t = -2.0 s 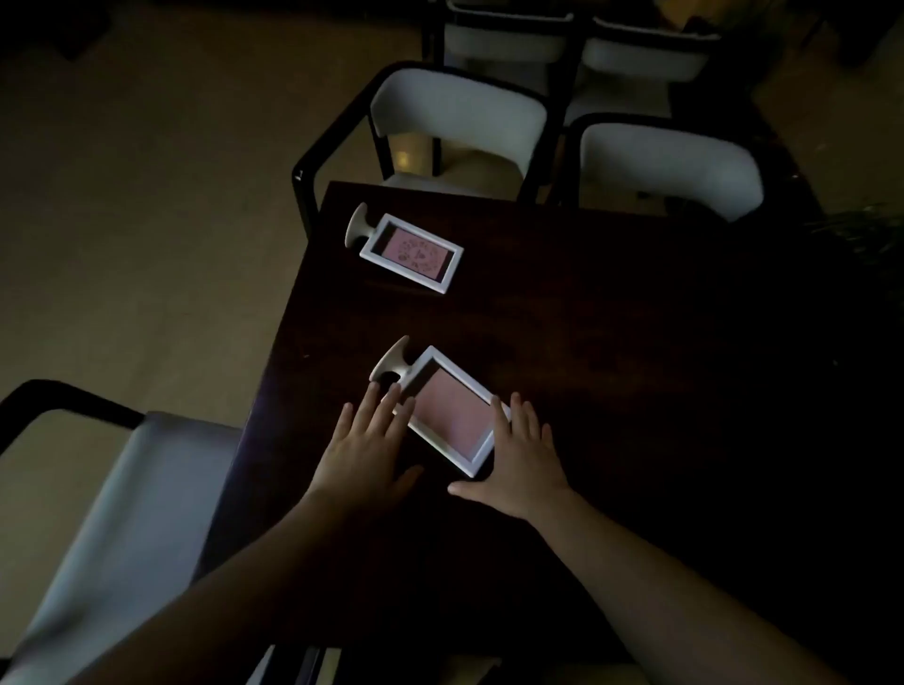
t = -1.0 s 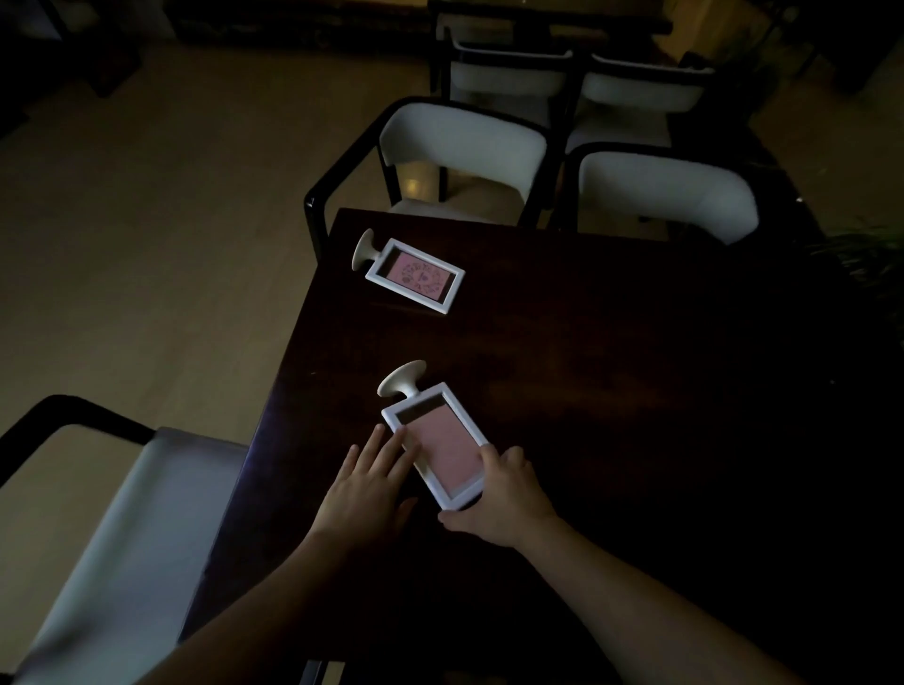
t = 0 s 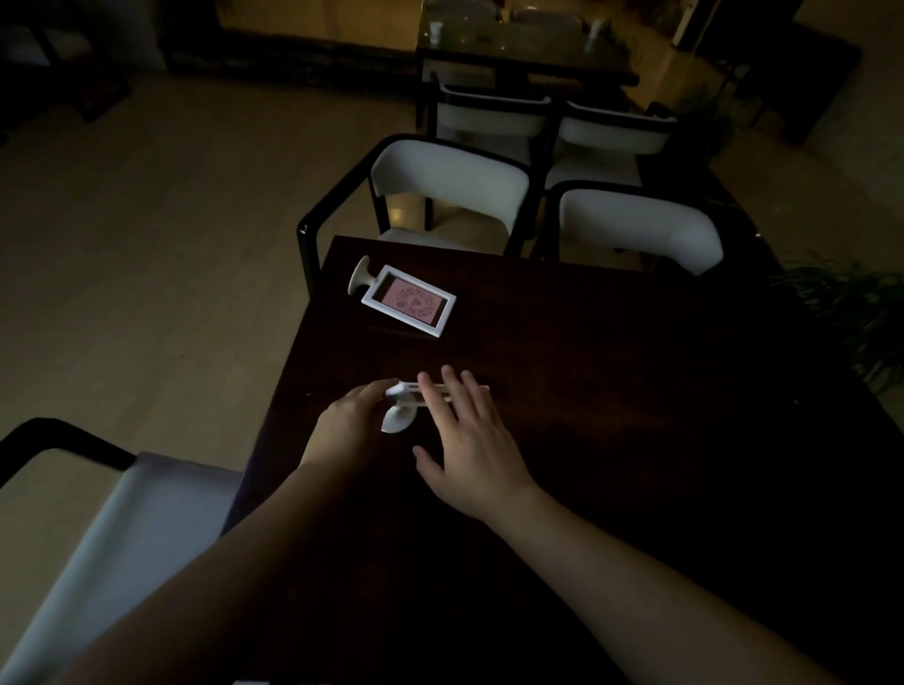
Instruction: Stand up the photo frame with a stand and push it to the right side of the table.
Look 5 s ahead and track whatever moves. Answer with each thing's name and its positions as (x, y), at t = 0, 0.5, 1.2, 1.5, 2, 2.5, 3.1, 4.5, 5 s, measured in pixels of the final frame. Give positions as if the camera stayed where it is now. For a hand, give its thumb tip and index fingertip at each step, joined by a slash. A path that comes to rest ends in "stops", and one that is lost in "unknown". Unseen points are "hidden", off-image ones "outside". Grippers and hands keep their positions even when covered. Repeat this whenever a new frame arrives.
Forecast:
white photo frame with green-topped pink card: (415, 395) (389, 377) (384, 372) (384, 372) (391, 372) (398, 374) (462, 387) (712, 478) (789, 484)
left hand: (388, 418)/(399, 381) (388, 411)/(353, 356) (379, 473)/(354, 413) (388, 474)/(366, 421) (391, 461)/(378, 421) (392, 462)/(387, 423) (451, 471)/(447, 432) (685, 560)/(671, 514) (731, 559)/(737, 516)
right hand: (414, 448)/(427, 371) (391, 403)/(385, 328) (384, 426)/(388, 352) (411, 462)/(417, 402) (397, 462)/(401, 419) (400, 464)/(407, 424) (454, 472)/(460, 434) (680, 560)/(679, 517) (742, 565)/(743, 523)

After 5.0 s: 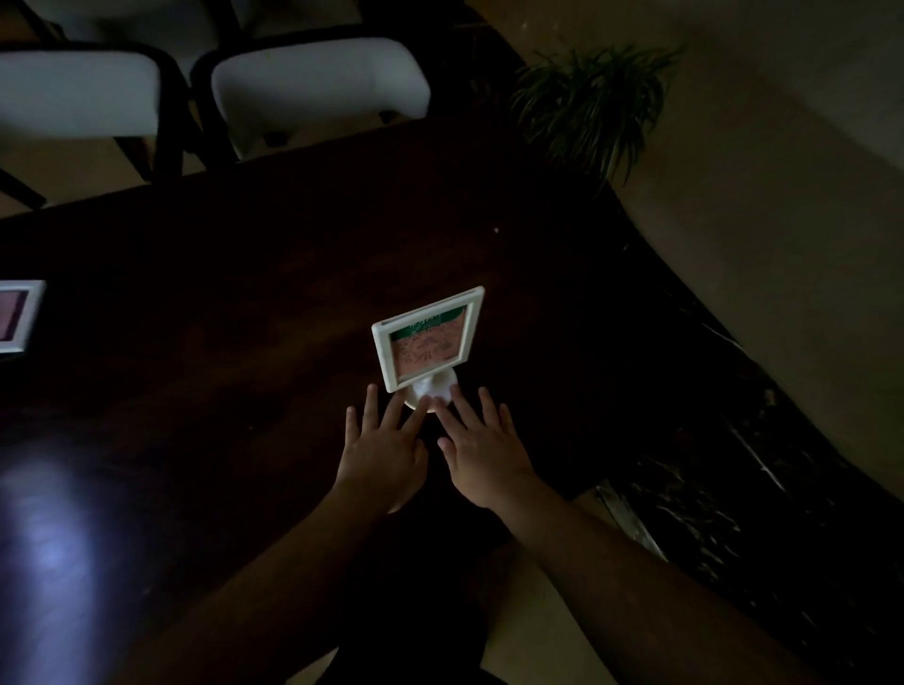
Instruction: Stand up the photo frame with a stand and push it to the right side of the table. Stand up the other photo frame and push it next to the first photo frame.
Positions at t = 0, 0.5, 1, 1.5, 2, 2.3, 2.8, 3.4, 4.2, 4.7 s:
white photo frame with green-topped pink card: (428, 345) (462, 302) (508, 248) (543, 209) (557, 192) (559, 190) (559, 193) (559, 193) hidden hidden
left hand: (424, 440)/(426, 391) (453, 390)/(453, 347) (501, 337)/(495, 300) (540, 293)/(532, 259) (553, 278)/(543, 244) (546, 279)/(534, 244) (502, 299)/(463, 258) (251, 482)/(169, 429) outside outside
right hand: (441, 437)/(438, 393) (468, 395)/(467, 355) (511, 337)/(506, 305) (547, 292)/(539, 266) (558, 277)/(550, 250) (559, 278)/(552, 247) (535, 292)/(527, 253) (303, 446)/(301, 367) outside outside

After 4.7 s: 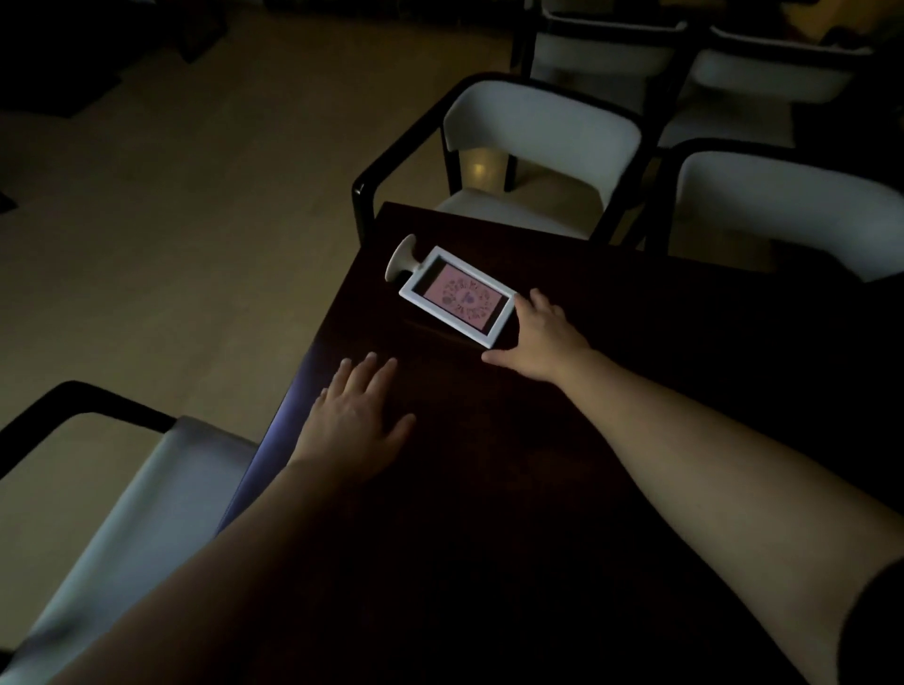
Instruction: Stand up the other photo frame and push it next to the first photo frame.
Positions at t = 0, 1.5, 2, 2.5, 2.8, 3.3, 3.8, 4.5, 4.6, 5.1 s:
white photo frame with pink card: (458, 295) (467, 335) (459, 353) (424, 374) (409, 383) (421, 373) (423, 373) (441, 379) (445, 384) (510, 423)
left hand: (411, 409)/(389, 348) (421, 394)/(412, 328) (414, 439)/(407, 368) (407, 465)/(394, 392) (407, 474)/(396, 401) (404, 474)/(389, 403) (378, 468)/(387, 415) (382, 481)/(397, 425) (387, 487)/(402, 430) (458, 531)/(469, 468)
right hand: (485, 355)/(520, 288) (516, 384)/(503, 275) (538, 367)/(461, 268) (487, 367)/(377, 322) (451, 380)/(344, 346) (411, 445)/(429, 350) (386, 485)/(414, 432) (388, 484)/(419, 438) (391, 490)/(423, 443) (464, 530)/(491, 480)

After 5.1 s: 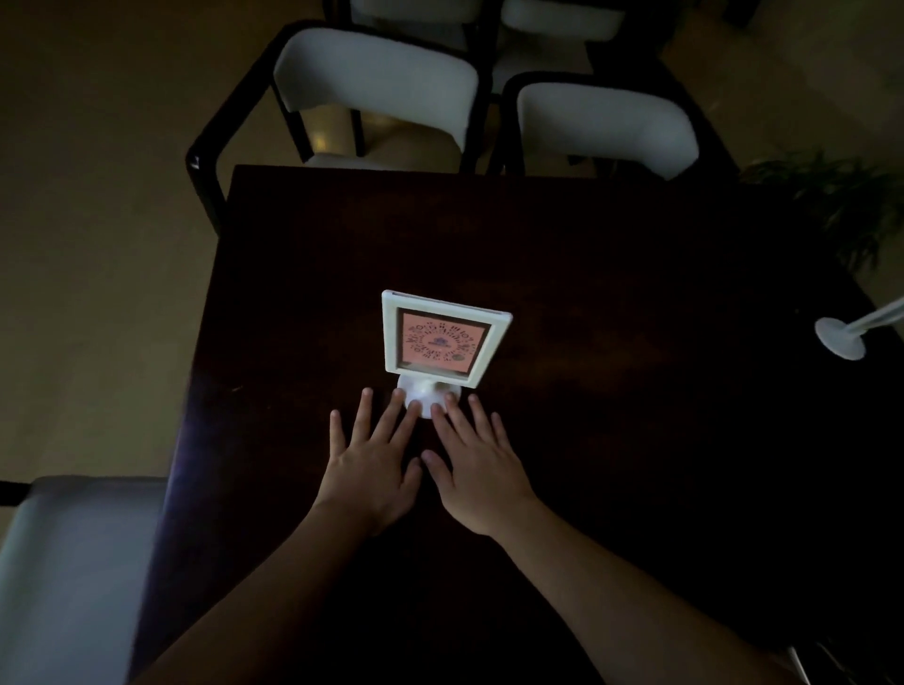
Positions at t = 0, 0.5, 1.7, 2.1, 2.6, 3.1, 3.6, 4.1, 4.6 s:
white photo frame with green-topped pink card: (879, 319) (879, 319) (879, 319) (879, 319) (879, 319) (879, 319) (879, 319) (879, 319) (851, 304)
white photo frame with pink card: (439, 345) (557, 365) (766, 387) (799, 367) (796, 329) (795, 309) (810, 301) outside outside
left hand: (420, 455)/(413, 397) (549, 469)/(535, 412) (757, 478)/(734, 423) (771, 447)/(761, 397) (794, 414)/(770, 368) (802, 388)/(775, 347) (791, 378)/(781, 329) outside/(900, 214) outside
right hand: (427, 450)/(437, 401) (554, 463)/(556, 419) (761, 471)/(755, 431) (780, 443)/(776, 408) (798, 406)/(784, 374) (805, 382)/(790, 351) (823, 378)/(808, 341) outside outside

